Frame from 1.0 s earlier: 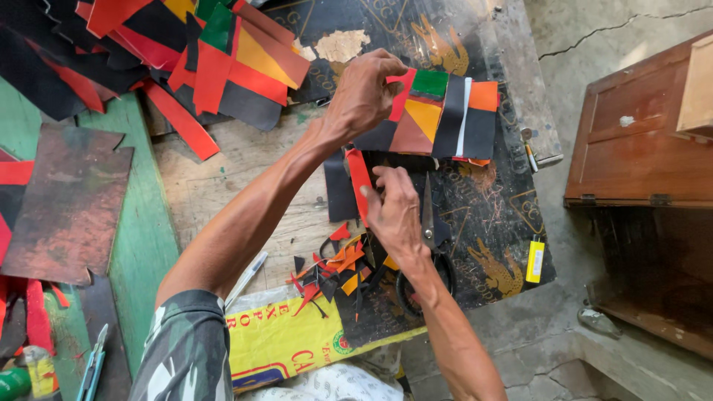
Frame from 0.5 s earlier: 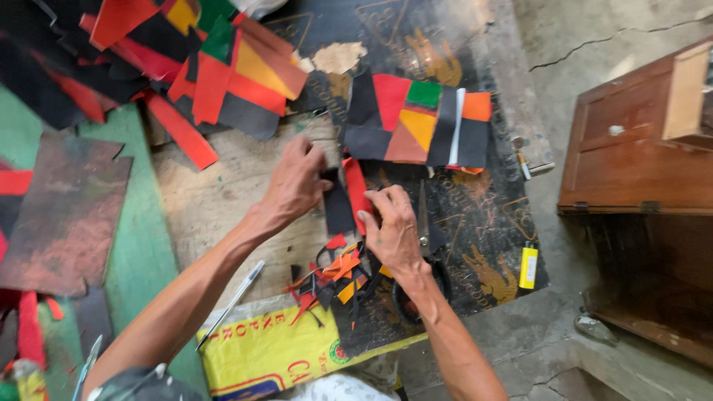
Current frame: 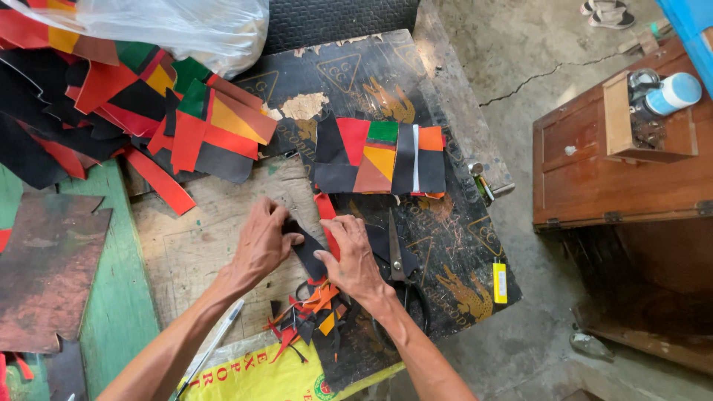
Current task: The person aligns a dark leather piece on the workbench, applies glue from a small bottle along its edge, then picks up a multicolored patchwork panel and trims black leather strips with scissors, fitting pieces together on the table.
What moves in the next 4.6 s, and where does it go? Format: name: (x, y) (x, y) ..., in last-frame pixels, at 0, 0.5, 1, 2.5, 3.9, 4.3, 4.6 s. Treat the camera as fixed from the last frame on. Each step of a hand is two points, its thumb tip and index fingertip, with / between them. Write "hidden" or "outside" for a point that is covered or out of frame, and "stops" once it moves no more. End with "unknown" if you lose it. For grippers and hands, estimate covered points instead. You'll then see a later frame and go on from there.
black leather strip: (306, 250) (336, 244) (443, 190) (431, 157) (432, 148) stops
left hand: (301, 237)/(290, 216) (337, 211)/(333, 206) (421, 165)/(422, 156) (413, 173)/(414, 156) (327, 178)/(310, 145) (328, 182)/(312, 149) (331, 176)/(322, 155)
right hand: (316, 254)/(322, 219) (337, 259)/(338, 254) (447, 201)/(451, 190) (441, 161)/(444, 141) (394, 181)/(399, 150) (384, 206)/(397, 152) (387, 207)/(398, 157)

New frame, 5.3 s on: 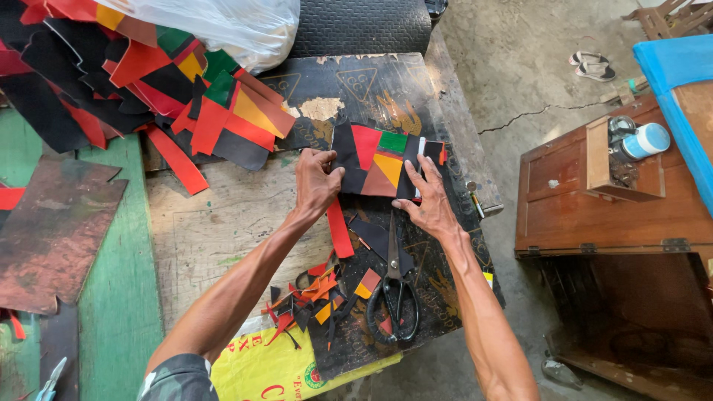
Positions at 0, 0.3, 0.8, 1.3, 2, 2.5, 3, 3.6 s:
small patchwork leather panel: (239, 120) (239, 120) (239, 120) (236, 124) (245, 213) (243, 231) (232, 234) (225, 235)
clear ballpoint pen: hidden hidden (212, 313) (212, 313) (225, 307) (100, 308) (130, 287) (149, 283)
left hand: (347, 163)/(338, 143) (289, 204)/(279, 184) outside outside (160, 351)/(163, 332) (3, 359)/outside (49, 315)/(64, 299) (68, 318)/(82, 304)
right hand: (390, 204)/(405, 158) (400, 207)/(416, 171) (224, 280)/(222, 273) (193, 168)/(195, 153) (208, 259)/(242, 215) (219, 249)/(220, 235) (211, 267)/(222, 240) (202, 270)/(212, 242)

